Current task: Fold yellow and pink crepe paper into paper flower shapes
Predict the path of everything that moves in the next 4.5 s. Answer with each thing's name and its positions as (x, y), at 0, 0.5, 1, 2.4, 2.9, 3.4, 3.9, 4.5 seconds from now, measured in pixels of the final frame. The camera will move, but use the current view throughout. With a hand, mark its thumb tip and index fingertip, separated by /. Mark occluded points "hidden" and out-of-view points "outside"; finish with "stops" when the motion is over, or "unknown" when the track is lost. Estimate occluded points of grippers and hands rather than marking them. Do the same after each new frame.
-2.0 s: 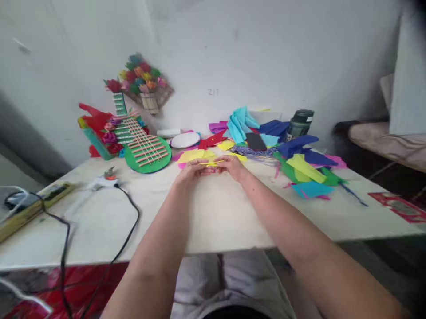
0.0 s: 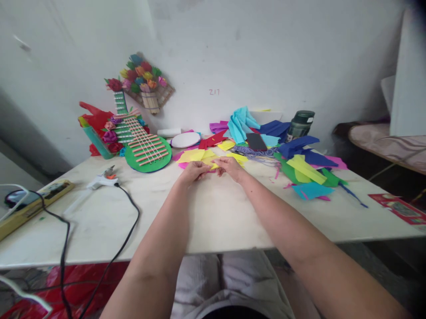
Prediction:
right hand: (213, 161)/(212, 163) (214, 161)/(217, 166) (215, 163)/(218, 168) (213, 165)/(217, 170) (214, 163)/(218, 168) (213, 161)/(217, 167) (215, 161)/(221, 166) (215, 163)/(222, 167)

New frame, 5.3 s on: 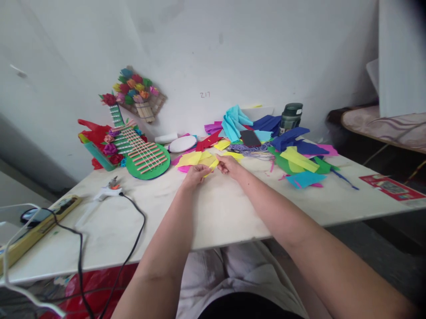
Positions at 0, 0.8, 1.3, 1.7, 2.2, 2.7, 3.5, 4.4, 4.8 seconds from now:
folded yellow crepe paper petal: (212, 166) (212, 168) (212, 168) (212, 167) (209, 166) (208, 164) (204, 167) stops
left hand: (212, 169)/(208, 173) (215, 170)/(210, 175) (216, 172)/(209, 177) (215, 171)/(211, 176) (206, 168)/(208, 168) (206, 160)/(207, 166) (204, 161)/(203, 166) (202, 160)/(200, 165) (201, 159)/(200, 165)
right hand: (214, 155)/(218, 163) (209, 162)/(219, 166) (210, 163)/(219, 166) (213, 161)/(214, 163) (212, 161)/(211, 165) (207, 169)/(207, 166) (204, 172)/(205, 174) stops

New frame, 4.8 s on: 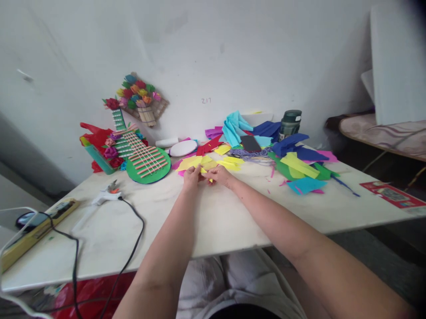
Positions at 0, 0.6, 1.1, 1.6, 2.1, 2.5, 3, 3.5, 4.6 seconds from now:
folded yellow crepe paper petal: (205, 172) (206, 167) (228, 148) (237, 151) (234, 159) (225, 156) (208, 169) stops
folded yellow crepe paper petal: hidden hidden (229, 166) (229, 166) (229, 166) (229, 166) (228, 165) (226, 164) (225, 177)
left hand: (202, 163)/(201, 169) (197, 162)/(195, 166) (195, 164)/(195, 166) (204, 167)/(203, 168) (200, 168)/(199, 168) (210, 168)/(209, 173) (207, 165)/(204, 172) (208, 165)/(204, 171) (211, 167)/(207, 173)
right hand: (202, 175)/(207, 180) (209, 171)/(211, 170) (232, 154)/(231, 153) (243, 155)/(239, 153) unknown

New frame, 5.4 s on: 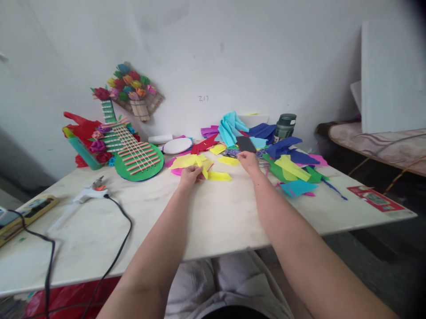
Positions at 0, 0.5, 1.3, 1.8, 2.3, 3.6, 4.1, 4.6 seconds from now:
folded yellow crepe paper petal: (204, 171) (205, 171) (203, 168) (204, 168) (205, 168) (225, 161) (227, 161) (229, 162)
folded yellow crepe paper petal: (220, 176) (220, 176) (218, 178) (220, 165) hidden (228, 167) stops
folded yellow crepe paper petal: (229, 160) (231, 153) (216, 176) (219, 164) hidden (228, 165) stops
pink crepe paper sheets: (177, 171) (177, 171) (177, 171) (177, 171) (177, 171) (177, 171) (177, 171) (190, 175)
left hand: (205, 166)/(202, 172) (205, 166)/(203, 172) (202, 163)/(200, 170) (202, 163)/(200, 170) (206, 165)/(202, 168) (186, 173)/(189, 169) (180, 170)/(179, 167) (184, 166)/(184, 165)
right hand: (238, 157)/(235, 157) (235, 159)/(234, 154) (219, 178)/(222, 175) (227, 166)/(226, 167) (211, 167)/(210, 166) (231, 160)/(228, 157) (216, 167)/(211, 162) (200, 182)/(196, 174)

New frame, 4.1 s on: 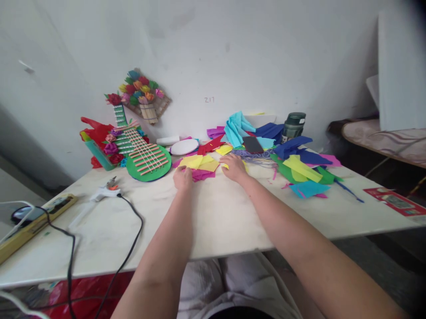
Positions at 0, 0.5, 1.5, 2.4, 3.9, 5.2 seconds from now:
yellow crepe paper square: (192, 161) (192, 162) (204, 163) (208, 168) (214, 185) (212, 185)
pink crepe paper sheets: (202, 175) (197, 175) (184, 165) stops
left hand: (187, 170)/(186, 167) (191, 166)/(191, 165) (199, 163)/(197, 162) (204, 166)/(205, 166) (211, 178)/(208, 178) (204, 173)/(206, 171)
right hand: (223, 167)/(218, 163) (207, 182)/(202, 174) (217, 157)/(212, 164) (214, 166)/(221, 170) (215, 176)/(218, 175) (217, 172)/(214, 171)

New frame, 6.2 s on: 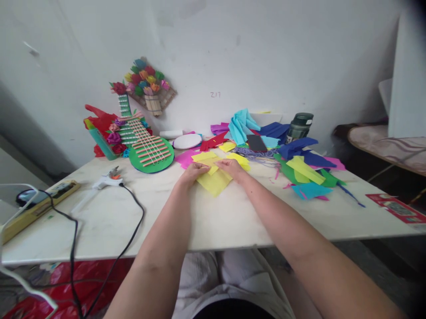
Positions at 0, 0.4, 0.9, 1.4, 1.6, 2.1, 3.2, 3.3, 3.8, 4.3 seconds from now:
yellow crepe paper square: (214, 180) (214, 181) (215, 181) (215, 182) (215, 182) (216, 182) (213, 169) (213, 169) (213, 175) (214, 174)
right hand: (215, 164)/(214, 165) (215, 166)/(219, 171) (216, 167)/(220, 171) (216, 169)/(220, 173) (215, 169)/(220, 173) (216, 168)/(220, 172) (221, 156)/(218, 162) (217, 161)/(217, 163) (215, 167)/(217, 168) (217, 165)/(221, 168)

